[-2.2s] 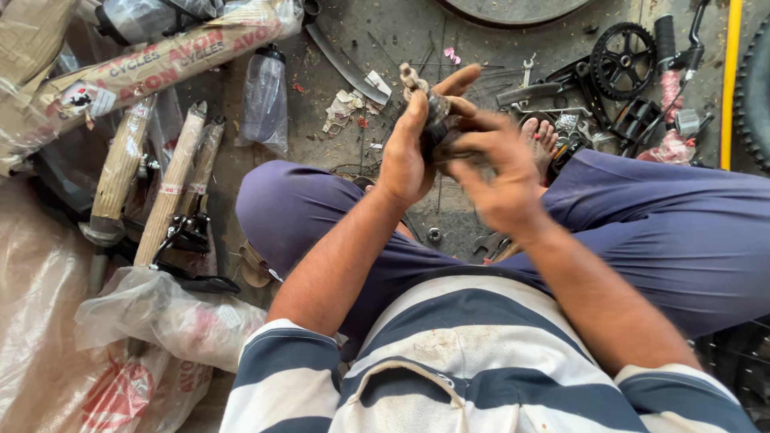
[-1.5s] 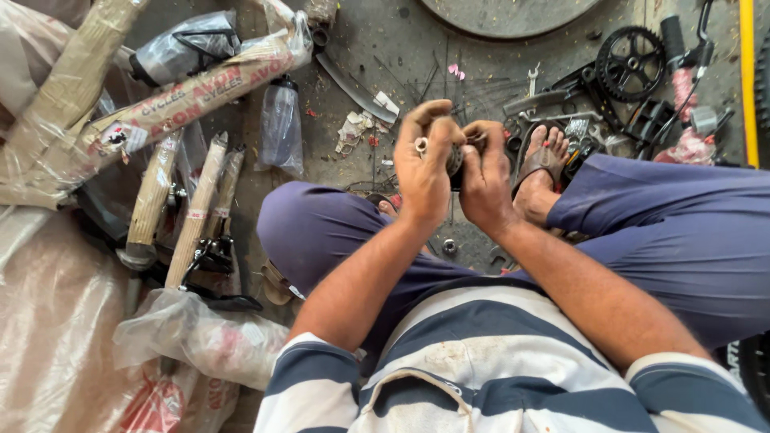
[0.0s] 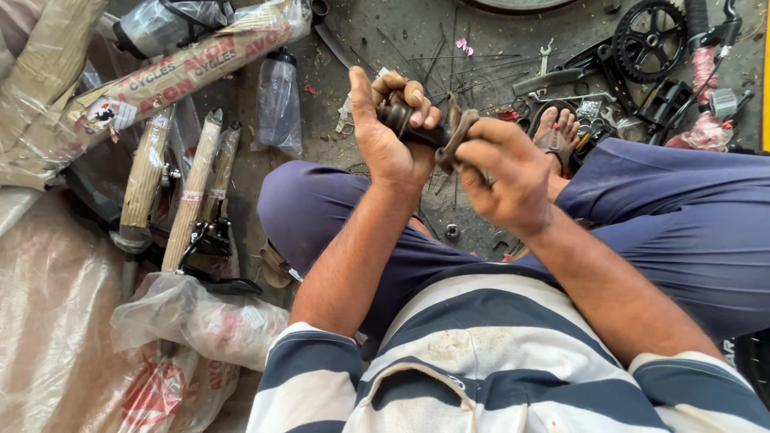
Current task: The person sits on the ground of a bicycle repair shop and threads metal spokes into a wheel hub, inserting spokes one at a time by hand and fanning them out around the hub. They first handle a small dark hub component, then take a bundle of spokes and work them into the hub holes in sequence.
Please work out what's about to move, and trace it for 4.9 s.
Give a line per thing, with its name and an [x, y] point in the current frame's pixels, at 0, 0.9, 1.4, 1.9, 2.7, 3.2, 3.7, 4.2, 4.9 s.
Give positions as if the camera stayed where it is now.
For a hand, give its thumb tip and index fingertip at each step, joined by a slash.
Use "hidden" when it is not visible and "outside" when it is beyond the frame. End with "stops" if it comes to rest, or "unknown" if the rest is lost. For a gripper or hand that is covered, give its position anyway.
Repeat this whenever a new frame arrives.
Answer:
dark metal wheel hub: [411, 124] [413, 114] [400, 102] [429, 96] [447, 95] [415, 82] [445, 87] [479, 116] [501, 158]
dirty brown rag: [455, 132] [443, 133] [455, 170] [447, 222] [447, 222] [447, 222] [448, 234] [516, 58] [497, 177]
left hand: [348, 79]/[395, 87] [389, 69]/[405, 73] [409, 86]/[387, 73] [450, 107]/[431, 70] [465, 112]/[411, 52] [435, 88]/[388, 51] [455, 101]/[431, 79] [466, 135]/[454, 53] [483, 167]/[504, 95]
right hand: [464, 161]/[467, 151] [457, 136]/[457, 130] [446, 179]/[449, 170] [446, 178]/[444, 175] [688, 54]/[687, 53] [525, 92]/[525, 84] [440, 229]/[431, 225] [529, 109]/[519, 96] [514, 172]/[519, 154]

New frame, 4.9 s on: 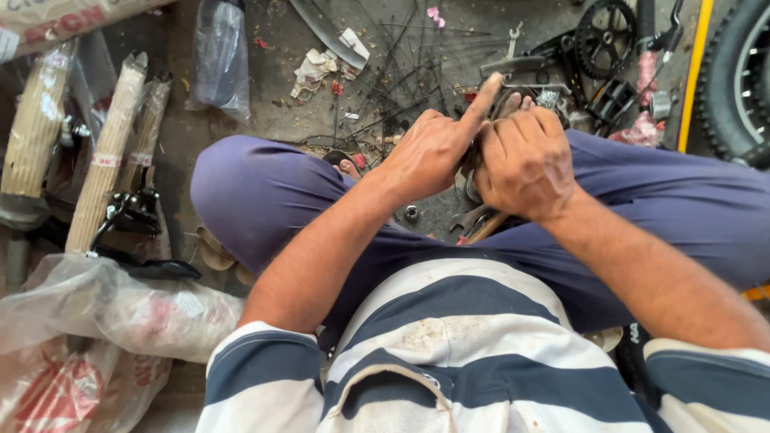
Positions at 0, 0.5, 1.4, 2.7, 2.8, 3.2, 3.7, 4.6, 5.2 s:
dark metal wheel hub: [476, 142] [472, 161] [471, 137] [459, 129] [464, 131] [380, 57] [442, 93] [546, 24] [546, 24]
dirty brown rag: [476, 162] [485, 154] [513, 143] [480, 159] [436, 176] [445, 185] [451, 191] stops
left hand: [456, 150]/[487, 75] [463, 164]/[492, 88] [482, 171]/[482, 59] [459, 152]/[454, 54] [449, 155]/[458, 59] [407, 75]/[351, 22] [447, 105]/[422, 69] [368, 77]/[363, 68] [349, 63]/[346, 54]
right hand: [488, 157]/[495, 139] [491, 164]/[502, 161] [491, 170]/[488, 166] [480, 160]/[486, 158] [459, 172]/[463, 165] [498, 135]/[489, 122] [422, 106]/[418, 102] [431, 58]/[430, 44] [377, 115]/[417, 55]

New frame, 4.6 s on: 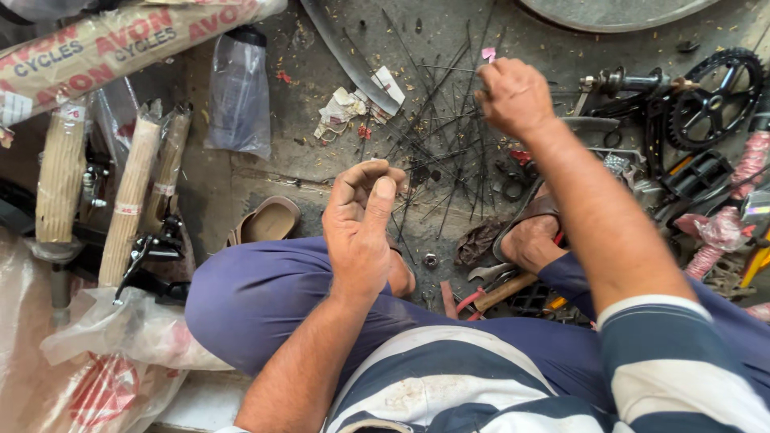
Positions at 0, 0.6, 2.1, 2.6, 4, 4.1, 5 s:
dirty brown rag: [480, 243] [480, 243] [480, 243] [480, 243] hidden hidden [437, 217]
large bundle of black spokes: [448, 126] [429, 132] [425, 109] [443, 121] [463, 159] [459, 146] [349, 196]
left hand: [386, 185]/[382, 167] [363, 181]/[362, 162] [361, 174]/[361, 155] [372, 166]/[369, 146] [474, 166]/[431, 72] [486, 164]/[446, 80] [349, 94]/[373, 105]
right hand: [481, 88]/[483, 72] [408, 151]/[465, 86] [442, 126]/[456, 106] [448, 117]/[462, 102] [428, 110]/[425, 98] [431, 111]/[425, 99] [456, 225]/[453, 173]

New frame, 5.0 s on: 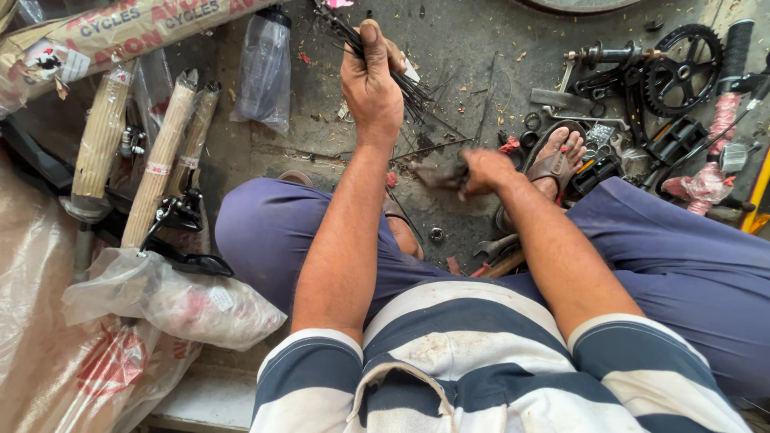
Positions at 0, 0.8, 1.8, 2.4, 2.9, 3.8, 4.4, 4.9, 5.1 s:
large bundle of black spokes: [379, 63] [278, 66] [271, 51] [280, 59] [279, 59] [268, 48] [266, 48] [274, 49] [273, 46]
small bunch of black spokes: [451, 135] [451, 135] [451, 135] [451, 135] [468, 103] [433, 100] [429, 38] [475, 37] [462, 54]
left hand: [369, 34]/[388, 55] [237, 11]/[274, 52] [236, 7]/[279, 48] [241, 7]/[283, 50] [249, 13]/[288, 41] [243, 6]/[283, 40] stops
right hand: [460, 200]/[455, 151] [397, 138]/[384, 131] [417, 145]/[383, 128] [411, 146]/[384, 133] [420, 140]/[424, 132] [395, 147]/[395, 136] [429, 32]/[421, 36] [454, 43]/[453, 50] [448, 59]/[450, 66]

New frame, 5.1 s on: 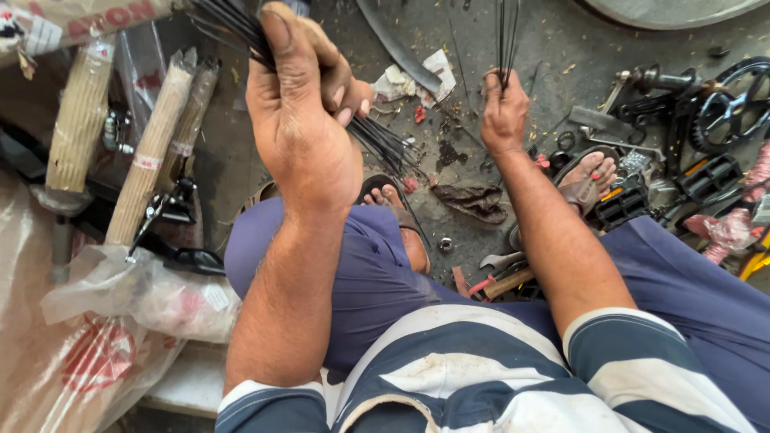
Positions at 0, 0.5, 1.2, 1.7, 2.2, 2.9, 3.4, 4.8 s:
dirty brown rag: [470, 201] [470, 201] [470, 201] [470, 201] [470, 201] [470, 201] [470, 201] [481, 174]
large bundle of black spokes: [313, 82] [317, 78] [297, 72] [296, 63] [321, 82] [378, 121] [357, 153] [446, 129]
small bunch of black spokes: [505, 60] [461, 60] [496, 121] [564, 90] [581, 92] [528, 123] [413, 213] [520, 257]
left hand: [274, 33]/[320, 75] [281, 31]/[328, 72] [269, 28]/[319, 82] [271, 26]/[322, 72] [291, 30]/[335, 74] [344, 66]/[346, 91] [296, 94]/[323, 139] [522, 124]/[487, 89]
right hand: [488, 62]/[487, 69] [452, 64]/[460, 60] [472, 125]/[481, 118] [515, 102]/[528, 105] [556, 42]/[557, 47] [517, 121]/[530, 115] [411, 215]/[426, 193] [485, 128]/[476, 124]

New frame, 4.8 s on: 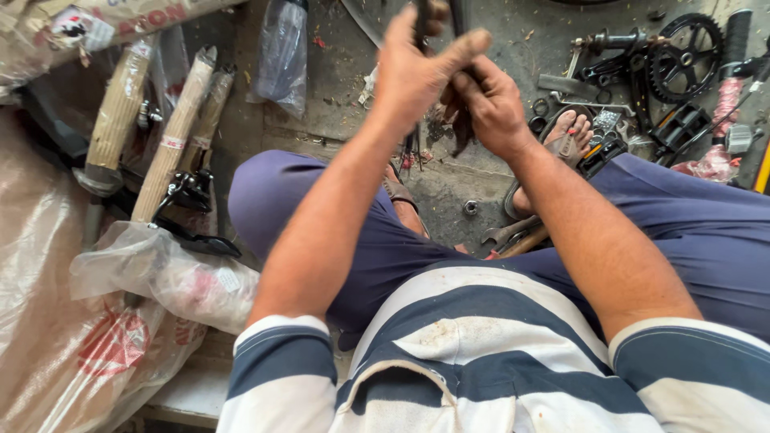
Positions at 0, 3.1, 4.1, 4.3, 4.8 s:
dirty brown rag: [461, 120] hidden [487, 194] [487, 194] hidden
large bundle of black spokes: [419, 60] [239, 368] [237, 402] stops
red and clear packet of silver spokes: hidden [344, 246] [289, 279] [220, 267] [313, 106]
left hand: [477, 34]/[449, 26] [263, 358]/[250, 368] [293, 280]/[295, 290] [181, 281]/[196, 290] [222, 178]/[256, 130]
right hand: [458, 77]/[450, 77] [510, 145]/[513, 135] [449, 133]/[454, 114] [426, 126]/[426, 106] [509, 153]/[423, 159]

